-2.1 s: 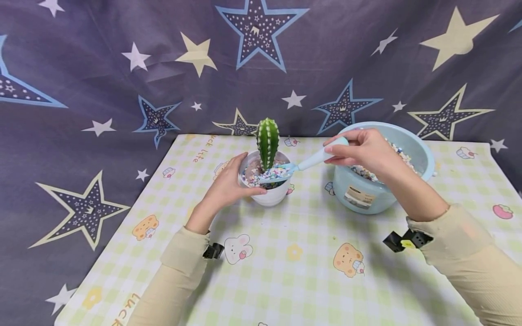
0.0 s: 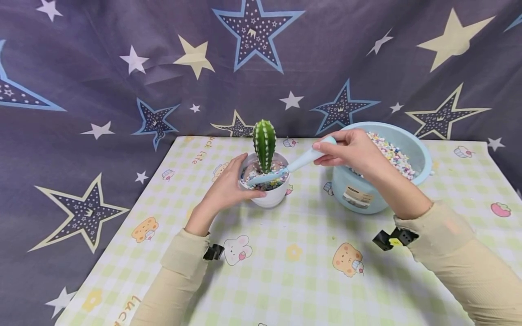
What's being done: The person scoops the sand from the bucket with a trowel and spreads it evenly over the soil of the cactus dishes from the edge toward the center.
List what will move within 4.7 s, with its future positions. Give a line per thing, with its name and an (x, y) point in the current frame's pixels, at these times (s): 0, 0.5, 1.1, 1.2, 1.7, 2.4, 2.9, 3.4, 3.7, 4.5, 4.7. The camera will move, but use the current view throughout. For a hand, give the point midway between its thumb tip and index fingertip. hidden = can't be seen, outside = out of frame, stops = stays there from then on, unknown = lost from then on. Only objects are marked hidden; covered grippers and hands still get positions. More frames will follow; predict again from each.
light blue plastic trowel: (296, 165) (296, 165) (300, 168) (299, 169) (302, 170) (305, 166) (305, 160) (305, 158) (305, 159) (312, 152) (315, 149)
right hand: (307, 148) (308, 148) (312, 151) (312, 152) (313, 154) (317, 150) (315, 143) (313, 140) (313, 142) (322, 141) (324, 139)

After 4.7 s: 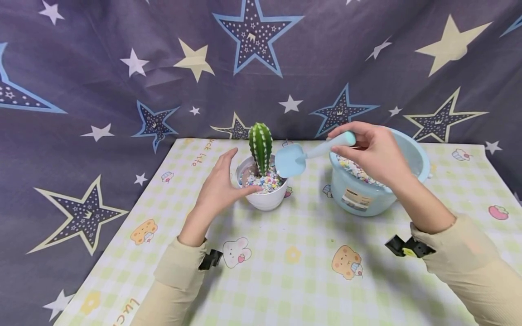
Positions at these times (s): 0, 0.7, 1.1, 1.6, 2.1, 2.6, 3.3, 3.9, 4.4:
light blue plastic trowel: (313, 152) (316, 148) (334, 140) (367, 128) (399, 133) (420, 137) (445, 140) (441, 140) (430, 147)
left hand: (242, 167) (243, 159) (252, 157) (278, 156) (307, 159) (322, 161) (335, 160) stops
right hand: (322, 142) (327, 142) (350, 132) (396, 117) (433, 110) (449, 111) (477, 105) (468, 101) (452, 115)

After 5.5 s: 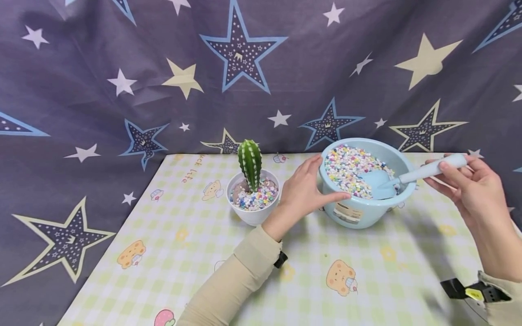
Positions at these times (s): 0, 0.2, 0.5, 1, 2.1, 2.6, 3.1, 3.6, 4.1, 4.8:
light blue plastic trowel: (407, 177) (406, 181) (401, 184) (402, 183) (406, 178) (410, 179) (411, 179) (399, 180) (373, 180) (347, 176)
left hand: (326, 175) (326, 175) (326, 175) (327, 175) (326, 175) (325, 174) (323, 174) (309, 181) (285, 187) (241, 174)

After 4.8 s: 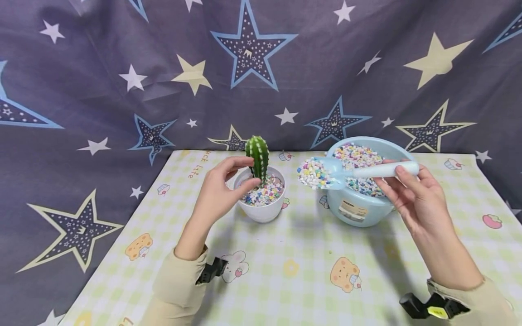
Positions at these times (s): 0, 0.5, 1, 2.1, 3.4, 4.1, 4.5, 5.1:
light blue plastic trowel: (355, 173) (348, 168) (333, 160) (318, 162) (311, 168) stops
left hand: (250, 169) (233, 166) (236, 174) (245, 187) stops
right hand: (391, 165) (381, 160) (363, 151) (341, 148) (330, 149) stops

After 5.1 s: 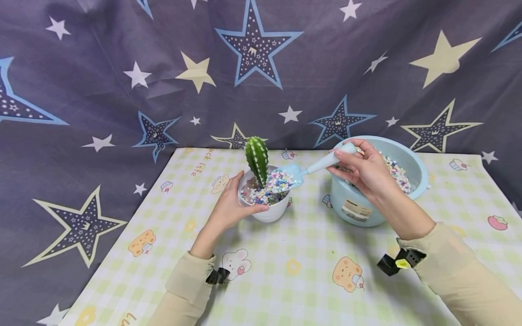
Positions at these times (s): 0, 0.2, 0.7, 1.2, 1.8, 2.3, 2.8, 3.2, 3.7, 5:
light blue plastic trowel: (312, 168) (310, 170) (309, 171) (307, 171) (305, 171) (303, 172) (302, 172) (300, 172) (298, 173) (295, 172)
right hand: (331, 148) (330, 148) (327, 148) (324, 149) (322, 149) (321, 148) (319, 148) (317, 148) (313, 148) (310, 147)

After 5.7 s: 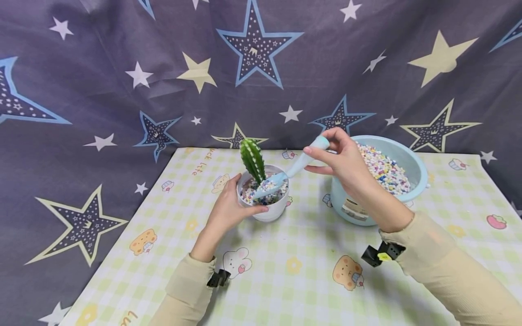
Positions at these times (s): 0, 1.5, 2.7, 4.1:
light blue plastic trowel: (292, 170) (283, 168) (290, 170) (338, 160)
left hand: (246, 189) (245, 189) (244, 189) (234, 164)
right hand: (306, 144) (289, 144) (295, 147) (359, 135)

